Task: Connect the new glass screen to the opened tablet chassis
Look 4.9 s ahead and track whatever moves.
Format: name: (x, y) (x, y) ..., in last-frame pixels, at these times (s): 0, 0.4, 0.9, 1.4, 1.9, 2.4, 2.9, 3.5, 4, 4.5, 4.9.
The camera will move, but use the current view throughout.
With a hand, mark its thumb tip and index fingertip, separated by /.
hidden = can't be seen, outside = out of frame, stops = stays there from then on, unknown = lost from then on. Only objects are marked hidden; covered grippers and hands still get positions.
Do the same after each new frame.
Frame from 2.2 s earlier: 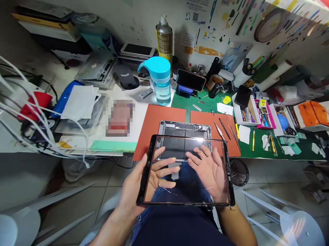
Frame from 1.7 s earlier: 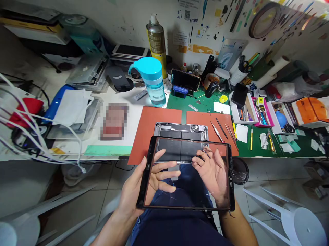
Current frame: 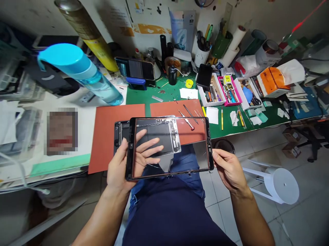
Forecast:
black-framed glass screen: (171, 147) (147, 144) (127, 142) (117, 140) (118, 140) (115, 141) (122, 143) (125, 144) (126, 144) (126, 147) (124, 147)
left hand: (128, 138)/(146, 131) (100, 141)/(119, 130) (71, 141)/(91, 131) (63, 139)/(83, 130) (62, 140)/(80, 130) (61, 138)/(82, 129) (64, 142)/(86, 131) (73, 142)/(93, 131) (74, 143)/(94, 131) (72, 145)/(93, 133) (68, 145)/(91, 133)
right hand: (211, 153)/(206, 152) (191, 149)/(187, 148) (173, 144)/(172, 141) (162, 140)/(163, 138) (164, 141)/(163, 137) (163, 139)/(161, 139) (157, 142)/(151, 141) (145, 156)/(144, 144) (144, 156)/(143, 143) (143, 156)/(143, 142) (141, 156)/(143, 143)

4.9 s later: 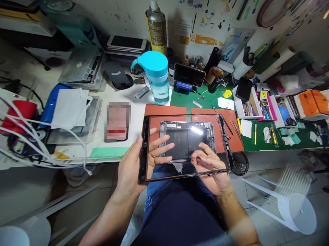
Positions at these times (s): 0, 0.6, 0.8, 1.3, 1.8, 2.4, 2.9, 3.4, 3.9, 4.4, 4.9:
black-framed glass screen: (186, 147) (185, 147) (185, 147) (184, 146) (183, 148) (182, 148) (183, 149) (185, 144) (178, 104) (163, 88) (159, 86)
left hand: (144, 137)/(155, 129) (144, 137)/(155, 129) (144, 137)/(155, 129) (143, 138)/(156, 130) (140, 140)/(155, 133) (139, 141)/(156, 140) (137, 143)/(153, 137) (138, 140)/(151, 139) (122, 96)/(136, 102) (110, 83)/(125, 90) (108, 84)/(124, 91)
right hand: (201, 159)/(200, 146) (200, 160)/(199, 147) (205, 155)/(202, 148) (225, 151)/(220, 151) (221, 153)/(217, 152) (221, 153)/(216, 153) (221, 154)/(215, 156) (222, 151)/(217, 150) (217, 116)/(214, 113) (205, 162)/(214, 142) (204, 157)/(213, 137)

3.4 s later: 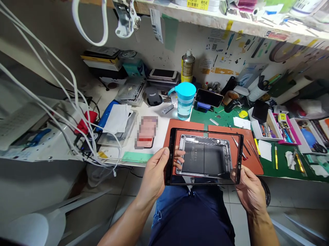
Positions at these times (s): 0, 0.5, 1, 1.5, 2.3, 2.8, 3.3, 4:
black-framed glass screen: (205, 157) (202, 121) (191, 108) (188, 107) (199, 110) (203, 118) (202, 119) (200, 118)
opened tablet chassis: (204, 156) (204, 156) (203, 156) (201, 155) (198, 152) stops
left hand: (170, 148)/(177, 148) (166, 114)/(171, 118) (158, 104)/(163, 109) (156, 105)/(162, 109) (172, 106)/(175, 111) (178, 110)/(179, 117) (178, 112)/(180, 118) (175, 114)/(177, 117)
right hand: (240, 169)/(235, 168) (235, 134)/(231, 131) (221, 180)/(231, 160) (219, 173)/(229, 154) (227, 126)/(224, 127) (216, 132)/(221, 132) (213, 132)/(220, 132) (209, 134)/(220, 132)

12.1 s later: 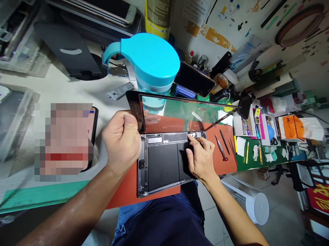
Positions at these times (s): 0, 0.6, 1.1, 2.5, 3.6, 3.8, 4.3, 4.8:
black-framed glass screen: (180, 114) (181, 115) (185, 118) (172, 110) (172, 113) (171, 111) (172, 109) (164, 106)
opened tablet chassis: (175, 163) (175, 163) (177, 163) (170, 157) (168, 154) stops
left hand: (132, 113)/(141, 121) (133, 113)/(142, 118) (133, 116)/(140, 122) (113, 107)/(123, 115) (114, 111)/(118, 121) (112, 108)/(120, 118) (113, 106)/(124, 113) (153, 153)/(161, 146)
right hand: (189, 149)/(187, 138) (188, 150)/(187, 137) (199, 177)/(211, 162) (192, 172)/(207, 156) (209, 126)/(205, 116) (208, 125)/(205, 115) (209, 124)/(206, 115) (210, 132)/(207, 143)

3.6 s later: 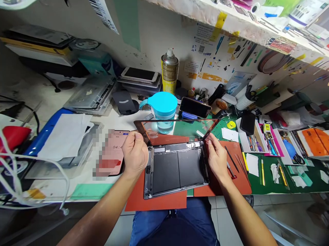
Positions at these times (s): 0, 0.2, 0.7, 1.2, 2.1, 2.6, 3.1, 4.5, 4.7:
black-framed glass screen: (177, 132) (176, 131) (176, 129) (171, 128) stops
metal tweezers: (242, 168) (242, 168) (242, 168) (242, 168) (239, 160) (243, 162) (200, 162) (199, 161) (205, 158)
left hand: (141, 132)/(142, 139) (141, 131)/(143, 137) (141, 129)/(146, 133) (162, 161)/(168, 156) (189, 178)/(195, 177) (188, 170)/(199, 166) (189, 162)/(195, 154) stops
right hand: (209, 141)/(207, 133) (209, 141)/(207, 133) (209, 139)/(207, 132) (211, 147)/(210, 157) (240, 164)/(237, 167) (242, 164)/(238, 166) (200, 155)/(199, 170) (200, 156)/(199, 171) (205, 156)/(204, 169)

